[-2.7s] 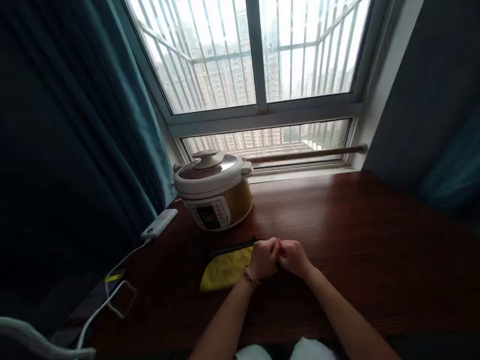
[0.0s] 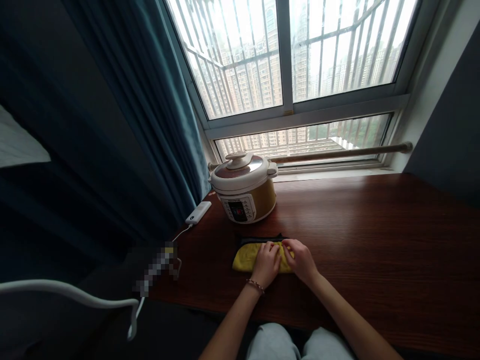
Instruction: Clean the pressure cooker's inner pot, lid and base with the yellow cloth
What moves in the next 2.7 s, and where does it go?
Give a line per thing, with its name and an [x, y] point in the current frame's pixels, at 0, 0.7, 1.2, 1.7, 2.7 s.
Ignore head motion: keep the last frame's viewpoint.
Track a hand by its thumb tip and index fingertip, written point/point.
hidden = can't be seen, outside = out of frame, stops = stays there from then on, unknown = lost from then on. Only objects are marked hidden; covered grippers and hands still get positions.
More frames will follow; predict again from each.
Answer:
yellow cloth with dark trim: [260, 256] [272, 255] [291, 259] [305, 259] [292, 254]
left hand: [279, 255]/[281, 250] [277, 257]/[275, 243] [292, 267]/[288, 248] [287, 265]/[283, 245] [262, 240]/[257, 239]
right hand: [286, 247]/[281, 246] [282, 259]/[282, 253] [306, 260]/[301, 256] [280, 242]/[280, 240] [277, 246]/[276, 245]

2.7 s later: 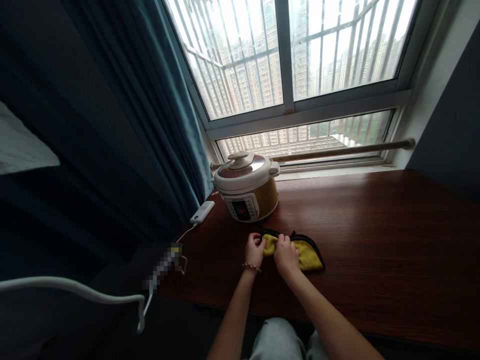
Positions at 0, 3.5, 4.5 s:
yellow cloth with dark trim: [295, 251] [391, 208] [330, 277]
left hand: [265, 238]/[261, 237] [270, 234]/[271, 233] [280, 281]/[281, 279]
right hand: [280, 243]/[279, 242] [394, 238]/[384, 219] [358, 163]/[354, 160]

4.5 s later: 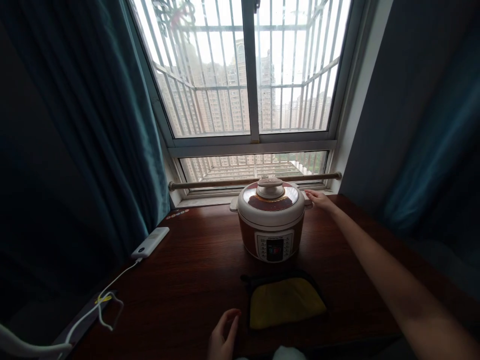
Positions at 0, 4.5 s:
right hand: [305, 194]/[303, 191] [239, 240]/[223, 245]

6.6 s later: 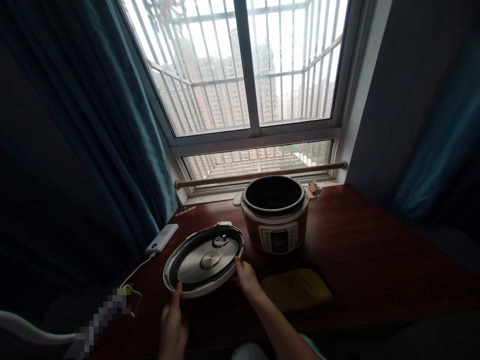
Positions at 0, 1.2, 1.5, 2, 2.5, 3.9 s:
yellow cloth with dark trim: [295, 287] [347, 194] [310, 195] [307, 196] [306, 193] [400, 303]
dark inner pot: [275, 196] [275, 196] [272, 195] [272, 195] [271, 185] [349, 290]
left hand: [184, 284]/[183, 282] [239, 249]/[237, 242] [252, 202]/[249, 214] [254, 201]/[249, 209] [249, 186]/[243, 194] [319, 310]/[311, 321]
right hand: [237, 260]/[233, 266] [345, 190]/[338, 187] [298, 191]/[304, 187] [303, 191]/[305, 187] [300, 176]/[309, 169] [391, 284]/[401, 277]

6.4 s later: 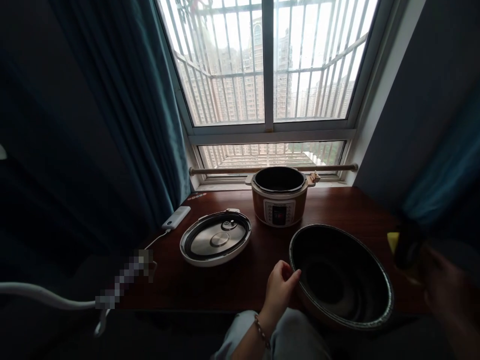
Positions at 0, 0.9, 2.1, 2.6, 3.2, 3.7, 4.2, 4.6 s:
yellow cloth with dark trim: hidden [321, 251] [299, 283] [312, 247] [289, 226] [292, 281] [271, 285] [274, 288]
dark inner pot: [340, 277] [288, 261] stops
left hand: [299, 269]/[293, 275] [255, 256]/[251, 261] [262, 280]/[259, 289] [259, 274]/[256, 285] [258, 274]/[255, 286] [260, 275]/[257, 286] [254, 291]/[255, 278] [292, 296]/[291, 298]

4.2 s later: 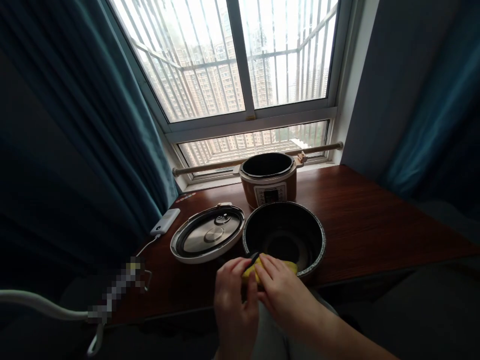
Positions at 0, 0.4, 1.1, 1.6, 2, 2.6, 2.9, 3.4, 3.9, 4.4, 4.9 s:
yellow cloth with dark trim: [269, 266] [272, 269] [256, 230] [272, 215] [261, 225] [260, 266] [272, 269] [258, 263] [303, 269] [269, 212] [281, 222]
left hand: [251, 274]/[251, 262] [292, 272]/[291, 275] [251, 235]/[254, 239] [263, 217]/[274, 215] [252, 228]/[262, 228] [283, 266]/[293, 264] [260, 257]/[273, 254] [248, 241]/[245, 227] [254, 239]/[247, 223] [248, 241]/[248, 226] [247, 241]/[246, 228]
right hand: [258, 291]/[252, 268] [312, 231]/[313, 218] [319, 231]/[317, 218] [320, 232]/[318, 218] [320, 231]/[318, 218] [319, 231]/[318, 218] [314, 225]/[319, 215] [255, 254]/[263, 270] [300, 265]/[308, 262] [283, 221]/[282, 225] [295, 239]/[290, 241]

